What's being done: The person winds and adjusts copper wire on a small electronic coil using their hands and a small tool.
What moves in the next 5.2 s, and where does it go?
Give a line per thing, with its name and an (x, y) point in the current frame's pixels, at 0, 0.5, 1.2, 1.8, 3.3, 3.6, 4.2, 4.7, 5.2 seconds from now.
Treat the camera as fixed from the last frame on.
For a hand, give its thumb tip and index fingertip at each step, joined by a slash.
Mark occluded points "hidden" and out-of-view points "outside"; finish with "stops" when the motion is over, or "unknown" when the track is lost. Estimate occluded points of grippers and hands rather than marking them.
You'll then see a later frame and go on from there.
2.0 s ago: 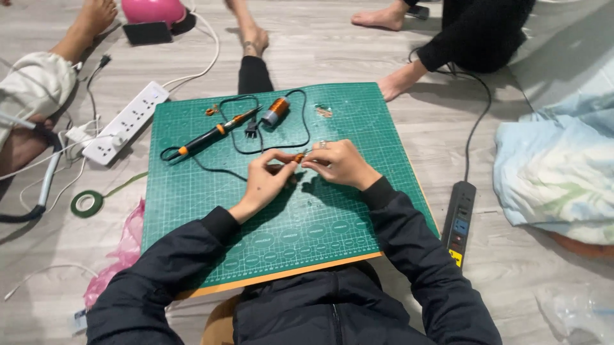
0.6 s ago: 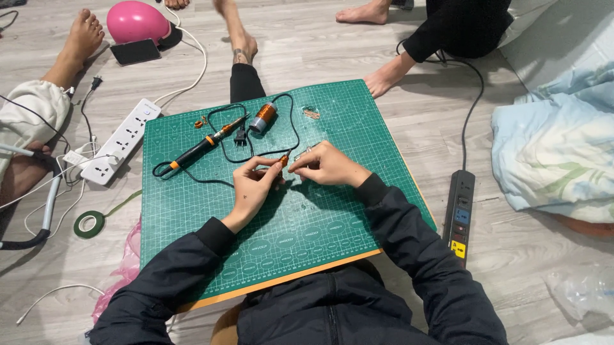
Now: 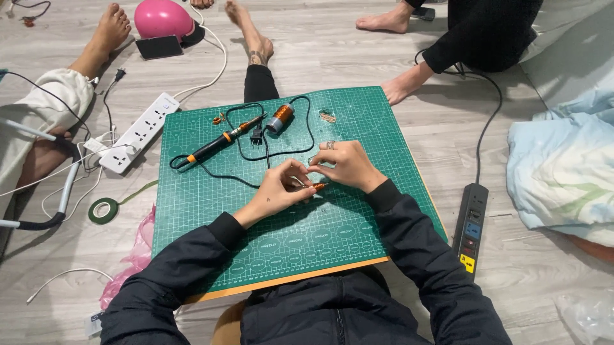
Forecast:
copper-wound motor armature: (304, 188) (293, 172) (304, 184) (281, 167) (304, 201) (309, 196) (297, 177) (291, 171) (293, 180)
left hand: (313, 190)/(308, 172) (299, 168)/(298, 163) (310, 187)/(305, 170) (287, 160)/(285, 156) (314, 207)/(311, 183) (321, 204)/(318, 181) (304, 174)/(302, 168) (296, 164)/(293, 159) (305, 179)/(299, 170)
right hand: (309, 165)/(315, 166) (312, 164)/(320, 167) (310, 163)/(322, 164) (307, 170)/(311, 173) (317, 175)/(319, 167) (313, 176)/(319, 171) (314, 166)/(316, 166) stops

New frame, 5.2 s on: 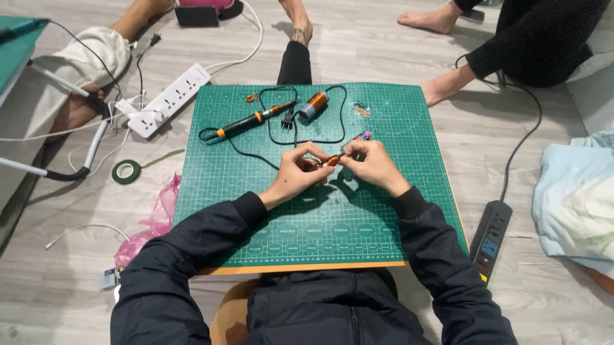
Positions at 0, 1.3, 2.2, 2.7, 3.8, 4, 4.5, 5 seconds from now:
copper-wound motor armature: (319, 168) (321, 159) stops
left hand: (332, 169)/(327, 158) (334, 166)/(326, 147) (328, 155)/(328, 144) (335, 165)/(328, 147) (332, 158)/(333, 146) (333, 162)/(328, 144) (335, 164)/(329, 143) (337, 170)/(331, 146)
right hand: (341, 161)/(344, 161) (337, 156)/(334, 148) (345, 149)/(336, 143) (342, 149)/(336, 142) (344, 146)/(336, 137) stops

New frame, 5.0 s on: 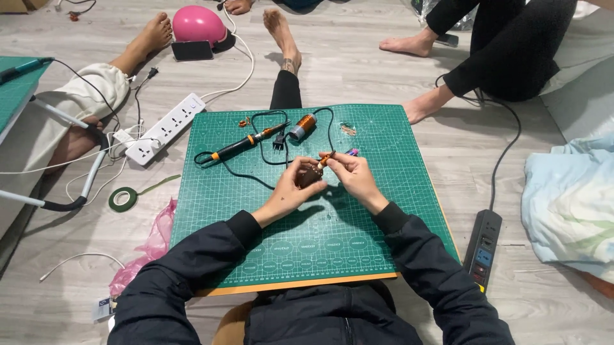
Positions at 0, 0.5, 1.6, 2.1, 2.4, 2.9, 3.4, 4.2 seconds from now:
copper-wound motor armature: (311, 172) (314, 173) (316, 170) (314, 171) (310, 170) (312, 179) (299, 184) (289, 167)
left hand: (324, 184)/(317, 162) (308, 168)/(319, 162) (313, 170)/(318, 161) (321, 178)/(319, 161) (319, 175)/(316, 155) (313, 161)/(323, 167) (310, 159)/(315, 163) (282, 140)/(286, 139)
right hand: (328, 158)/(319, 150) (330, 160)/(321, 152) (333, 161)/(323, 151) (330, 162)/(323, 150) (328, 162)/(322, 149) (321, 169)/(316, 158) (323, 165)/(329, 153) (312, 184)/(310, 178)

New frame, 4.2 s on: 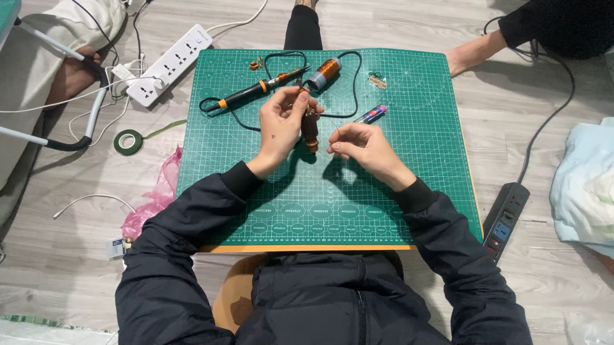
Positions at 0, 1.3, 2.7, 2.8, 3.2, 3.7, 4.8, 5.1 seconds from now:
copper-wound motor armature: (310, 126) (298, 110) (303, 120) (302, 120) (296, 114) (288, 117) (289, 112) (290, 107)
left hand: (304, 93)/(308, 91) (274, 81)/(284, 82) (282, 92)/(289, 95) (280, 91)/(288, 92) (271, 87)/(280, 89) (273, 82)/(281, 84) (269, 79)/(278, 82) (265, 80)/(276, 84)
right hand: (334, 147)/(332, 140) (358, 127)/(357, 117) (339, 142)/(339, 136) (338, 144)/(340, 142) (343, 153)/(331, 159) (362, 133)/(356, 137) (361, 130)/(345, 132) (371, 131)/(357, 137)

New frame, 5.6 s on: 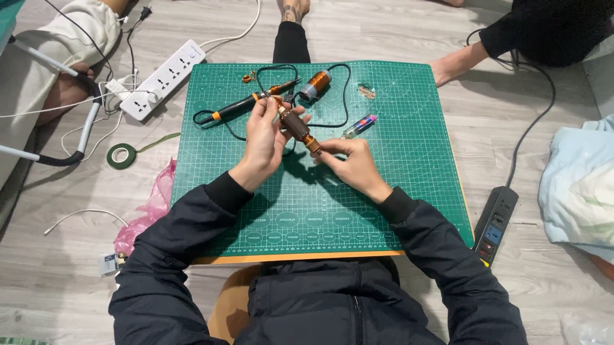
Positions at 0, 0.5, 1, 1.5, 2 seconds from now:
copper-wound motor armature: (296, 126) (290, 128) (276, 116) (271, 111) (295, 129)
left hand: (269, 100)/(278, 101) (268, 102)/(276, 103) (246, 92)/(254, 93) (240, 92)/(251, 92) (267, 105)/(279, 107)
right hand: (317, 156)/(311, 147) (347, 138)/(334, 135) (346, 162)/(323, 167) (360, 151)/(343, 151) (323, 159)/(317, 149)

